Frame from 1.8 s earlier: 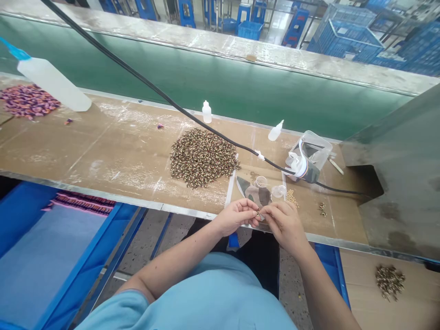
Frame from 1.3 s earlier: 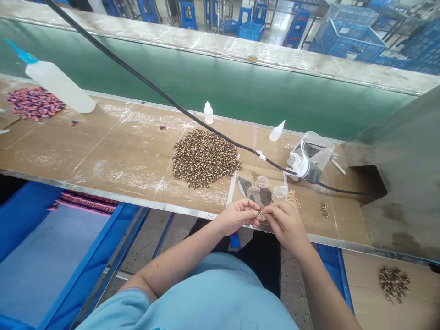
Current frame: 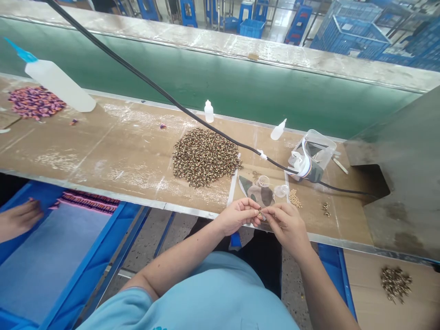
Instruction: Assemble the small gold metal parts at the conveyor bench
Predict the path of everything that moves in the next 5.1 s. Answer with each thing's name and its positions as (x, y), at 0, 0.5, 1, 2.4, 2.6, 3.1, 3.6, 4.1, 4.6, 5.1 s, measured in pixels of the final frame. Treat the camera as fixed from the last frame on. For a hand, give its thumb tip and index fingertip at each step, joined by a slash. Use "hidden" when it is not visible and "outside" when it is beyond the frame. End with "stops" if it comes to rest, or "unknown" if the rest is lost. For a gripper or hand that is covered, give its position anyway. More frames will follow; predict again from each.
left hand: (262, 212)/(258, 209) (262, 212)/(258, 209) (262, 214)/(257, 210) (263, 213)/(257, 209) (263, 212)/(256, 210) (263, 219)/(259, 218) (261, 221)/(260, 220) (260, 223)/(260, 223) (260, 222)/(263, 220) (260, 221)/(263, 220)
right hand: (267, 212)/(262, 214) (267, 213)/(264, 215) (267, 213)/(264, 217) (270, 221)/(262, 211) (271, 220)/(267, 214) (268, 220)/(267, 220) (268, 220)/(266, 223) (266, 224)/(265, 220) (266, 222)/(265, 221) (263, 225)/(265, 229)

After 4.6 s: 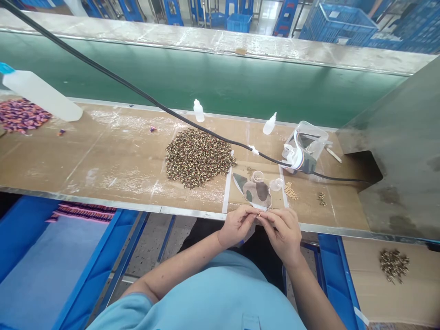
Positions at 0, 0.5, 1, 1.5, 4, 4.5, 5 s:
small white glue bottle with pointed nozzle: (269, 126) (269, 126) (269, 126) (269, 126) (271, 118) (296, 192) (291, 203)
small gold metal part: (258, 215) (258, 217) (257, 218) (314, 206) hidden hidden hidden
right hand: (262, 217)/(260, 216) (259, 220)/(261, 223) (259, 220)/(262, 224) (316, 204)/(313, 209) (267, 125)/(273, 122) (289, 197)/(291, 197) (288, 206)/(288, 210)

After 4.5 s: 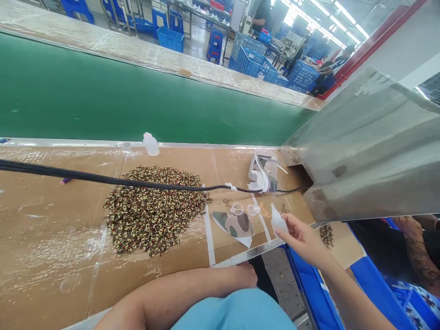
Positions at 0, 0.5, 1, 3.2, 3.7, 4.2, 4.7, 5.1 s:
small white glue bottle with pointed nozzle: (278, 222) (274, 229) (280, 220) (288, 156) (281, 154) stops
right hand: (274, 228)/(272, 224) (271, 233)/(270, 233) (276, 221)/(272, 221) (284, 157)/(287, 153) (278, 152)/(280, 152) (293, 175)/(295, 169) (277, 243)/(273, 240) (278, 222)/(275, 223)

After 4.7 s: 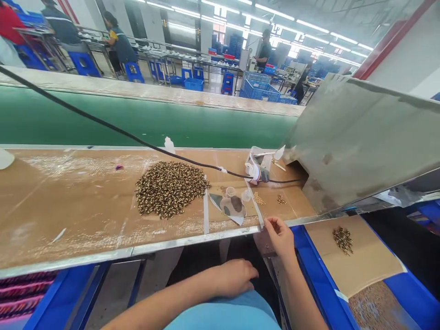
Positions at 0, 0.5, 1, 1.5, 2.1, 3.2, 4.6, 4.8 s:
small gold metal part: hidden hidden hidden (253, 216) (241, 220) stops
left hand: (252, 291)/(257, 283) (248, 293)/(256, 286) (248, 288)/(257, 283) (241, 226)/(236, 221) (245, 220)/(240, 224) (240, 216)/(237, 219) stops
right hand: (265, 220)/(265, 223) (270, 207)/(269, 210) (265, 203)/(264, 205) (256, 217)/(255, 217) (242, 220)/(238, 222) stops

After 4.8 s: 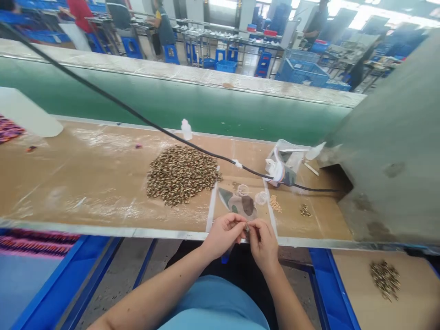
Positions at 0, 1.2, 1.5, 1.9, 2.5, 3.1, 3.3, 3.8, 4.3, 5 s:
left hand: (248, 223)/(245, 225) (249, 220)/(245, 224) (248, 220)/(245, 224) (246, 221)/(244, 224) (245, 221)/(244, 223) (244, 219)/(244, 220) (243, 218)/(243, 219) (240, 215)/(237, 217) (242, 218)/(239, 219) (242, 219)/(240, 220)
right hand: (250, 226)/(245, 225) (249, 224)/(245, 224) (249, 223)/(245, 224) (249, 225)/(245, 226) (245, 226)/(242, 225) (246, 219)/(245, 220) (249, 218)/(248, 219) (255, 222)/(255, 223) (252, 223)/(250, 224) (250, 222)/(250, 227)

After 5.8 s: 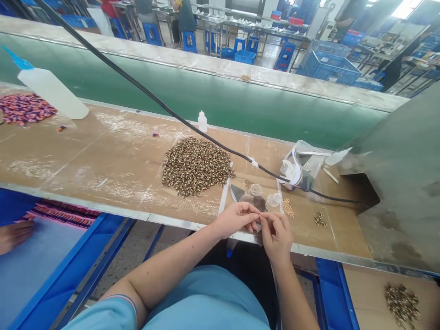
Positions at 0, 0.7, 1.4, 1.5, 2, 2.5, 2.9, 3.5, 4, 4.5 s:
left hand: (264, 216)/(258, 217) (264, 216)/(257, 218) (263, 214)/(257, 217) (264, 214)/(258, 217) (262, 214)/(257, 218) (258, 215)/(257, 220) stops

